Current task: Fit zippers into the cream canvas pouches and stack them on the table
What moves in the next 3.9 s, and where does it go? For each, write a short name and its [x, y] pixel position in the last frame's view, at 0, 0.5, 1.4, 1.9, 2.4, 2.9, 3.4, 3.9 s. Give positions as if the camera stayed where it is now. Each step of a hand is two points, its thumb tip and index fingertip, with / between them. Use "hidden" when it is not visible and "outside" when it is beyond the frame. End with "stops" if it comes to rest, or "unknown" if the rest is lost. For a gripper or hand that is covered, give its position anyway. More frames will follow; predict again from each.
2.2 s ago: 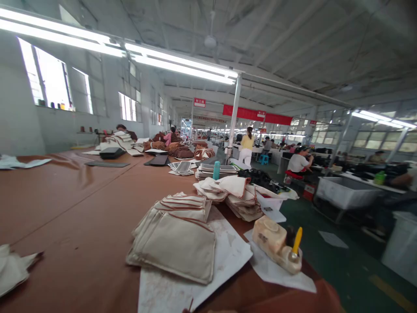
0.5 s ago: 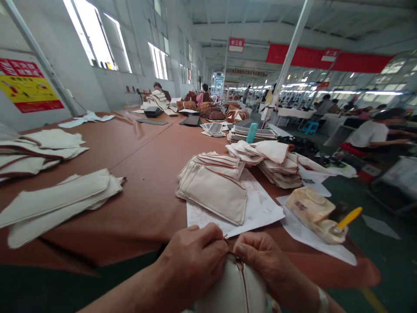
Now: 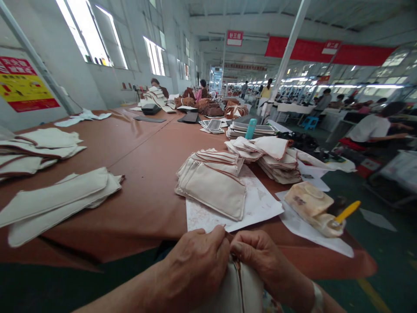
cream canvas pouch with brown trim: [238, 290] [230, 293] [221, 310] [226, 308] outside [224, 305] [226, 299] [221, 306]
left hand: [222, 255]/[225, 264] [221, 271]/[224, 266] [231, 277]/[223, 281] [233, 293]/[217, 282] [236, 295]/[220, 294] [231, 301]/[217, 288] [228, 265]/[231, 279] [234, 257]/[215, 279]
right hand: [232, 245]/[238, 265] [234, 248]/[241, 270] [243, 270]/[228, 271] [230, 260]/[233, 268] [234, 282]/[221, 279] [233, 251]/[229, 264] [235, 265]/[235, 269] [244, 273]/[233, 280]

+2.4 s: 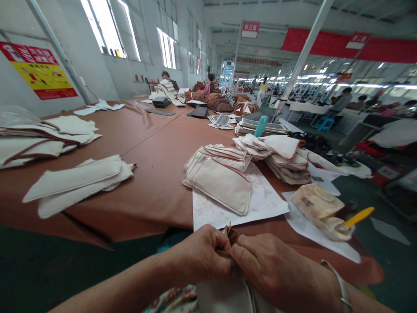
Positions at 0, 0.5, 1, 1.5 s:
cream canvas pouch with brown trim: [228, 296] [230, 283] [232, 279] [228, 283]
left hand: [242, 276]/[227, 274] [238, 280]/[224, 268] [235, 250]/[237, 262] [243, 242]/[222, 260]
right hand: [240, 265]/[227, 262] [241, 237]/[236, 249] [241, 250]/[241, 254] [250, 258]/[240, 262]

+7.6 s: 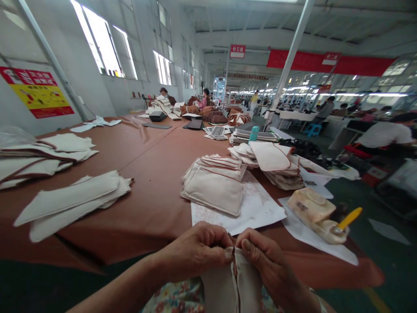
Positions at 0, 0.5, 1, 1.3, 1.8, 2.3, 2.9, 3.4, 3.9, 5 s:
cream canvas pouch with brown trim: [233, 285] [235, 280] [234, 285] [234, 288] [237, 288] [237, 288] [237, 282] [239, 288] [237, 297] [218, 287]
left hand: [237, 258]/[232, 261] [233, 250]/[231, 255] [233, 256]/[232, 261] [243, 248]/[229, 259] [243, 261]/[233, 265] [247, 262]/[237, 265] [238, 252]/[234, 260] [250, 255]/[232, 268] [248, 282]/[218, 272] [225, 264]/[223, 255]
right hand: [243, 241]/[240, 258] [237, 248]/[242, 253] [239, 254]/[238, 254] [245, 258]/[243, 263] [254, 245]/[251, 265] [250, 253]/[252, 267] [248, 249]/[254, 261] [245, 256]/[253, 266] [262, 255]/[253, 258] [232, 250]/[232, 253]

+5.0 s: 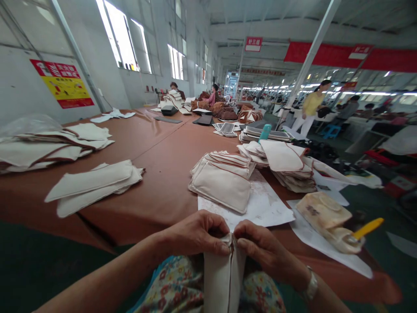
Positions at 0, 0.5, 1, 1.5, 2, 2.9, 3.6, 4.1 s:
cream canvas pouch with brown trim: [223, 276] [234, 271] [238, 272] [238, 273] [237, 275] [237, 276] [237, 283] [235, 285]
left hand: [232, 256]/[229, 247] [240, 244]/[238, 247] [241, 242]/[236, 249] [232, 239]/[233, 246] [229, 240]/[230, 245] [240, 236]/[230, 245] [240, 255]/[238, 259] [248, 249]/[238, 257]
right hand: [239, 243]/[239, 247] [240, 234]/[242, 246] [238, 239]/[242, 243] [239, 242]/[245, 249] [238, 243]/[243, 251] [239, 248]/[244, 255] [244, 250]/[241, 254] [254, 266]/[241, 262]

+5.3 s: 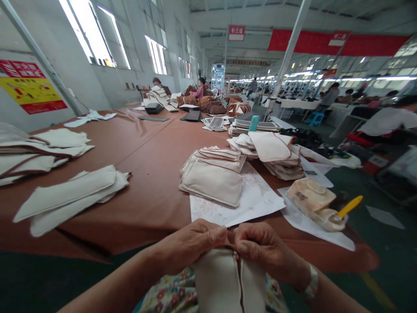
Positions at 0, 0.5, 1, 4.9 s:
cream canvas pouch with brown trim: [230, 282] [221, 245] [267, 131] [271, 144]
right hand: [239, 248]/[244, 258] [222, 268]/[211, 230] [291, 140]/[287, 143] unknown

